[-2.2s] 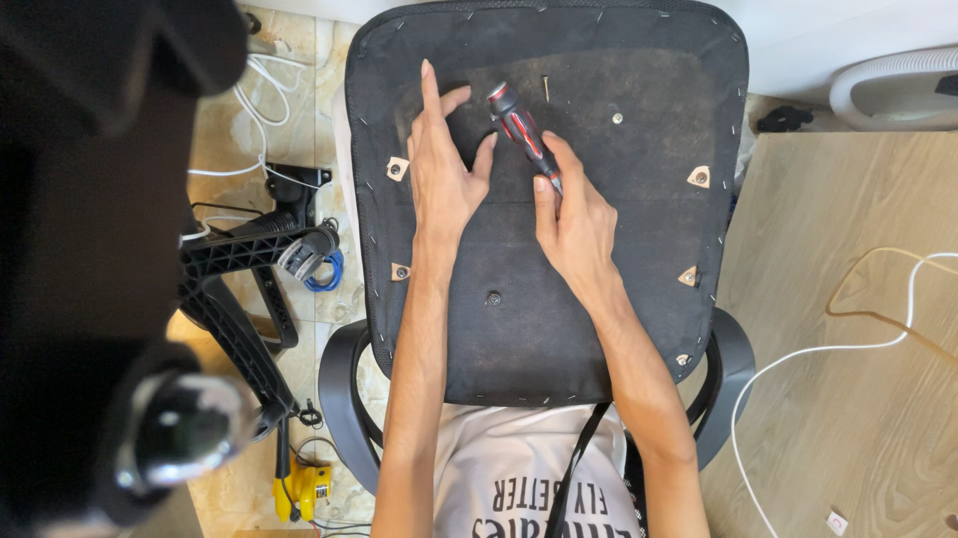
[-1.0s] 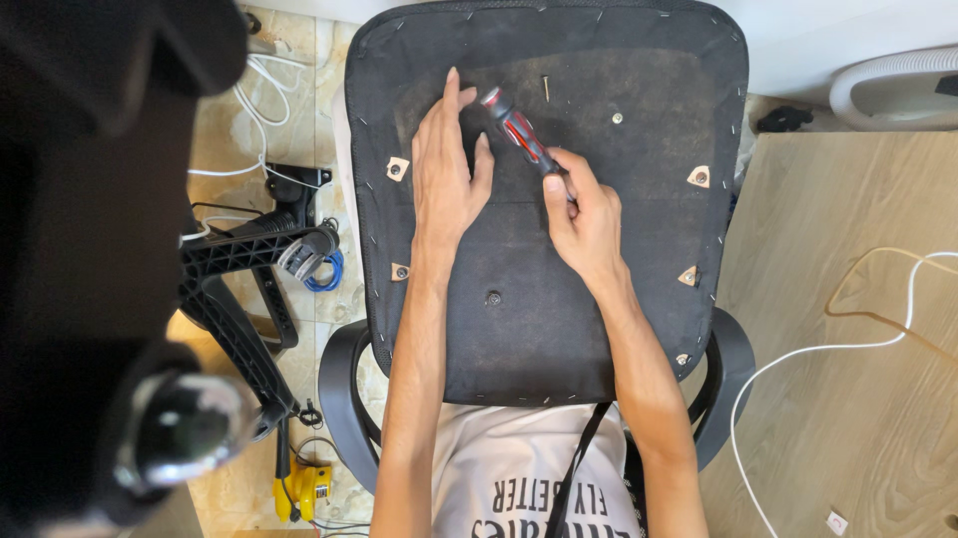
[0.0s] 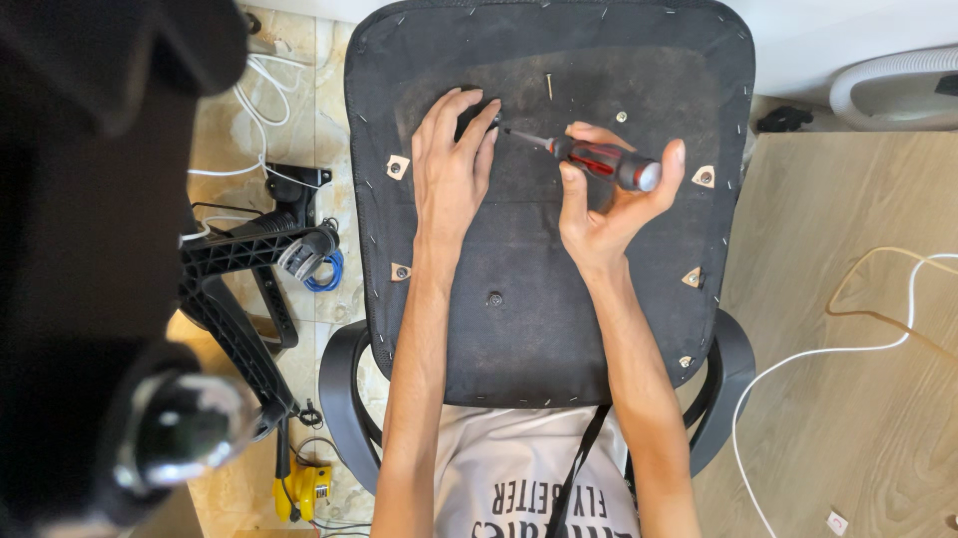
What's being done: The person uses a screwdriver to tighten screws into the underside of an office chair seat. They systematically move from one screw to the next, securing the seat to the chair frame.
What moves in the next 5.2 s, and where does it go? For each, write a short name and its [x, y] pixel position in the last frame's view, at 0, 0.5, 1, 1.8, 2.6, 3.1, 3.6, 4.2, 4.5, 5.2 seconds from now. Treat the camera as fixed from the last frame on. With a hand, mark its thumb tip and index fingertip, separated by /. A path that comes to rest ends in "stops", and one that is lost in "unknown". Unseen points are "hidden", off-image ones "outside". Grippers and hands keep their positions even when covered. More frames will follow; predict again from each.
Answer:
red and black screwdriver: [587, 155] [559, 137] [551, 168] [542, 169] [536, 171] [549, 164] [538, 170] [545, 168] [554, 141] [595, 153]
left hand: [492, 135]/[494, 104] [489, 138]/[493, 104] [492, 138]/[495, 106] [492, 140]/[494, 107] [491, 143]/[490, 85] [489, 145]/[497, 92] [492, 142]/[501, 102] stops
right hand: [568, 164]/[667, 148] [539, 146]/[607, 134] [538, 162]/[595, 196] [526, 168]/[563, 198] [520, 187]/[560, 188] [534, 174]/[563, 170] [528, 196]/[559, 193] [539, 185]/[563, 184] [558, 160]/[591, 133] [584, 157]/[656, 163]

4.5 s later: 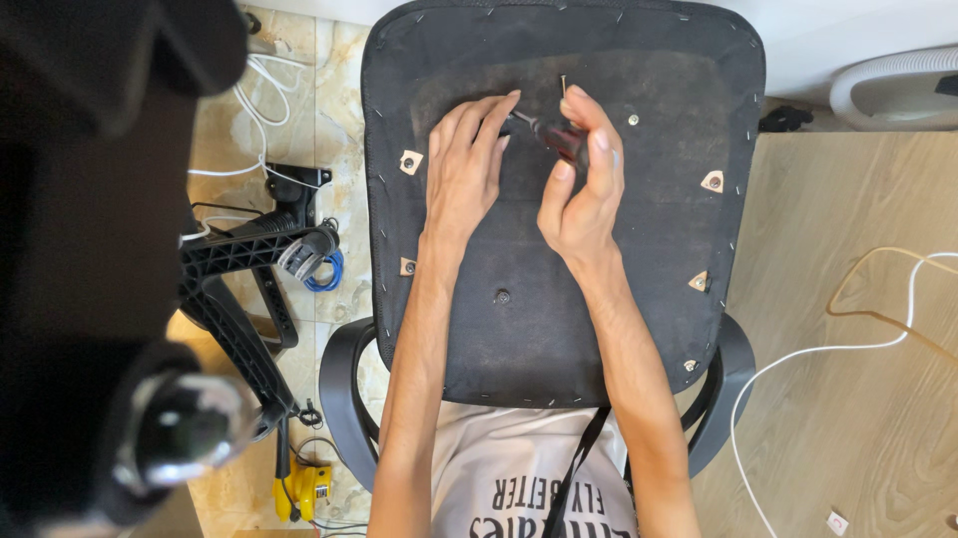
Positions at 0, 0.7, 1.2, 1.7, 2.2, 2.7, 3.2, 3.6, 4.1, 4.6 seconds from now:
red and black screwdriver: [557, 139] [597, 151] [556, 171] [523, 114] [533, 111] [519, 131] [539, 103] [546, 100] [525, 142] [502, 130]
left hand: [503, 142]/[511, 92] [501, 140]/[505, 96] [501, 141]/[502, 105] [493, 145]/[500, 98] [496, 141]/[500, 91] [492, 144]/[498, 93] [495, 143]/[500, 93] [495, 143]/[500, 95] [495, 144]/[509, 99] [489, 145]/[495, 104]
right hand: [561, 158]/[594, 131] [585, 155]/[659, 161] [538, 175]/[589, 190] [512, 123]/[524, 88] [531, 120]/[545, 78] [497, 134]/[529, 98] [532, 120]/[564, 69] [538, 116]/[564, 76] [513, 147]/[539, 122] [502, 141]/[502, 99]

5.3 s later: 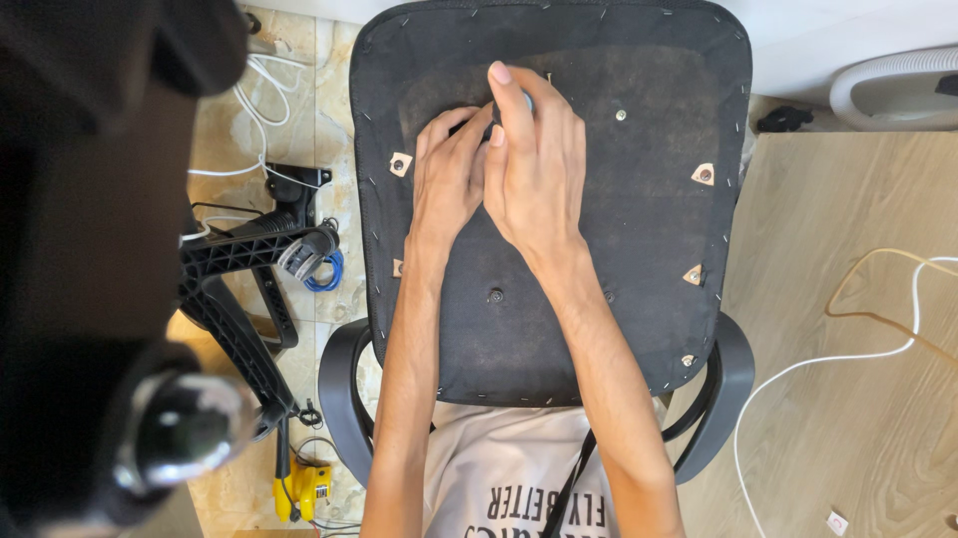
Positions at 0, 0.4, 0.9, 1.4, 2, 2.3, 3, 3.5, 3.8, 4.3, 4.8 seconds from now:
red and black screwdriver: [522, 105] [520, 115] [522, 116] [535, 133] [515, 122] [523, 116] [540, 116] [567, 86] [584, 95] [567, 107] [551, 156]
left hand: [489, 147]/[492, 107] [488, 151]/[496, 106] [487, 144]/[495, 98] [501, 144]/[511, 102] [499, 135]/[510, 105] [505, 136]/[511, 99] [508, 135]/[510, 83] [501, 127]/[500, 95] [503, 126]/[499, 95] [500, 131]/[506, 98] [498, 131]/[507, 98]
right hand: [498, 125]/[499, 80] [512, 132]/[526, 86] [520, 123]/[537, 82] [507, 127]/[500, 103] [502, 132]/[482, 105] [499, 120]/[490, 94] [531, 121]/[563, 83] [568, 97]/[607, 47] [593, 104]/[654, 61] [569, 126]/[613, 90] [542, 173]/[581, 171]

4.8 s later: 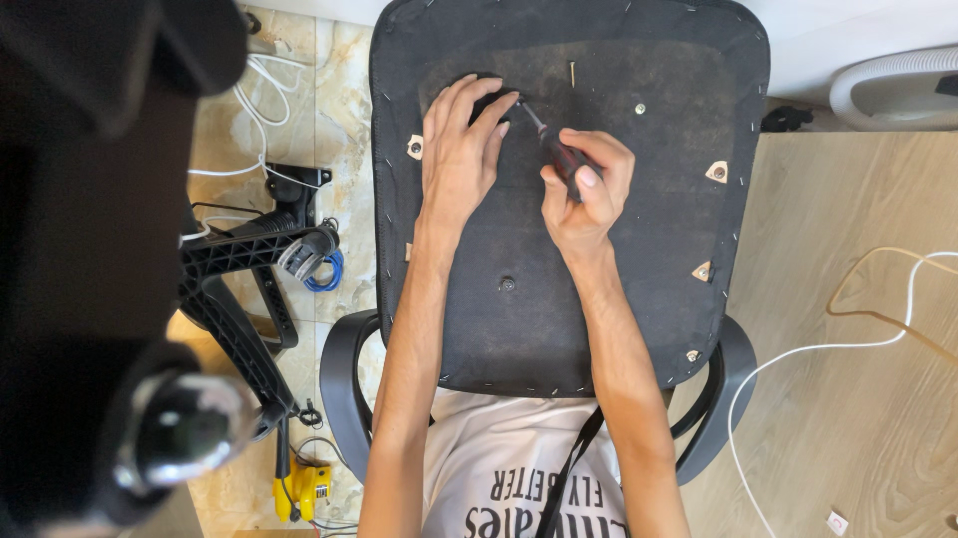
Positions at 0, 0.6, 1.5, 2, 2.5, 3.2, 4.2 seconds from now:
red and black screwdriver: [558, 151] [566, 144] [555, 134] [588, 158] [582, 156] [569, 80] [543, 87]
right hand: [548, 168]/[590, 166] [568, 163]/[612, 162] [561, 156]/[584, 138] [591, 183]/[647, 161] [585, 182]/[641, 169] [527, 94]/[548, 44] [526, 91]/[545, 40]

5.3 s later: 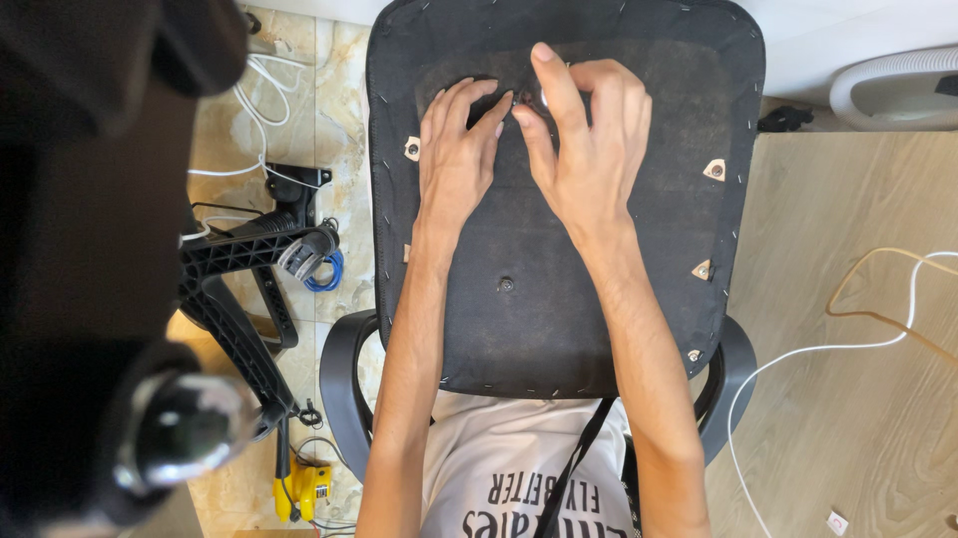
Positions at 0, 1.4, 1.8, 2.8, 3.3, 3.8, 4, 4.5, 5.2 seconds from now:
red and black screwdriver: [536, 97] [545, 94] [554, 101] [579, 84] [556, 103] [548, 90] [540, 93] [554, 78] [529, 94]
left hand: [497, 128]/[509, 96] [496, 127]/[507, 99] [497, 126]/[509, 98] [494, 128]/[507, 96] [493, 127]/[506, 94] [494, 131]/[510, 96] [495, 129]/[511, 96] [505, 128]/[488, 80] [528, 138]/[493, 69]
right hand: [527, 102]/[550, 52] [541, 111]/[561, 56] [552, 114]/[580, 64] [576, 101]/[622, 51] [550, 110]/[585, 66] [546, 106]/[568, 52] [531, 102]/[543, 58] [551, 93]/[580, 37] [533, 107]/[539, 55]

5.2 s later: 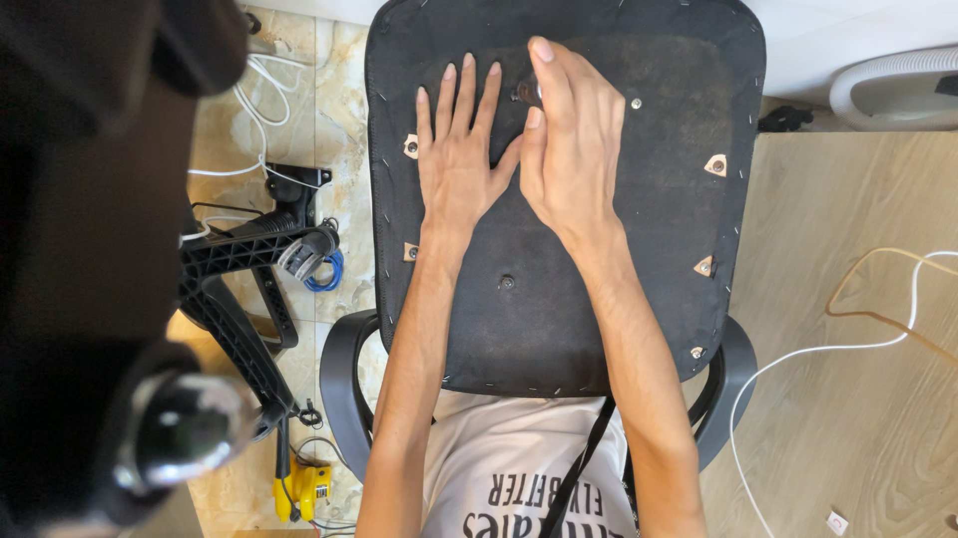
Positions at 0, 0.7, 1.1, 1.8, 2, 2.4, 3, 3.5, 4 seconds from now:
red and black screwdriver: [528, 91] [549, 81] [555, 82] [600, 84] [602, 92] [623, 90] [628, 99] [614, 95] [595, 98]
black chair seat: [561, 191] [559, 190] [564, 195] [577, 198] stops
small metal screw: [513, 96] [512, 96] [515, 100] [541, 99] [545, 100] [549, 98] [552, 101] [546, 102] [542, 98]
left hand: [527, 136]/[493, 68] [527, 136]/[506, 76] [532, 138]/[511, 76] [567, 137]/[555, 73] [573, 139]/[558, 66] [579, 140]/[556, 64] [582, 140]/[567, 67] [582, 141]/[567, 70] [571, 140]/[557, 63]
right hand: [532, 105]/[537, 52] [551, 97]/[572, 43] [554, 96]/[582, 45] [597, 95]/[644, 46] [599, 93]/[642, 42] [620, 97]/[683, 49] [632, 101]/[695, 55] [615, 107]/[667, 53] [591, 100]/[623, 56]

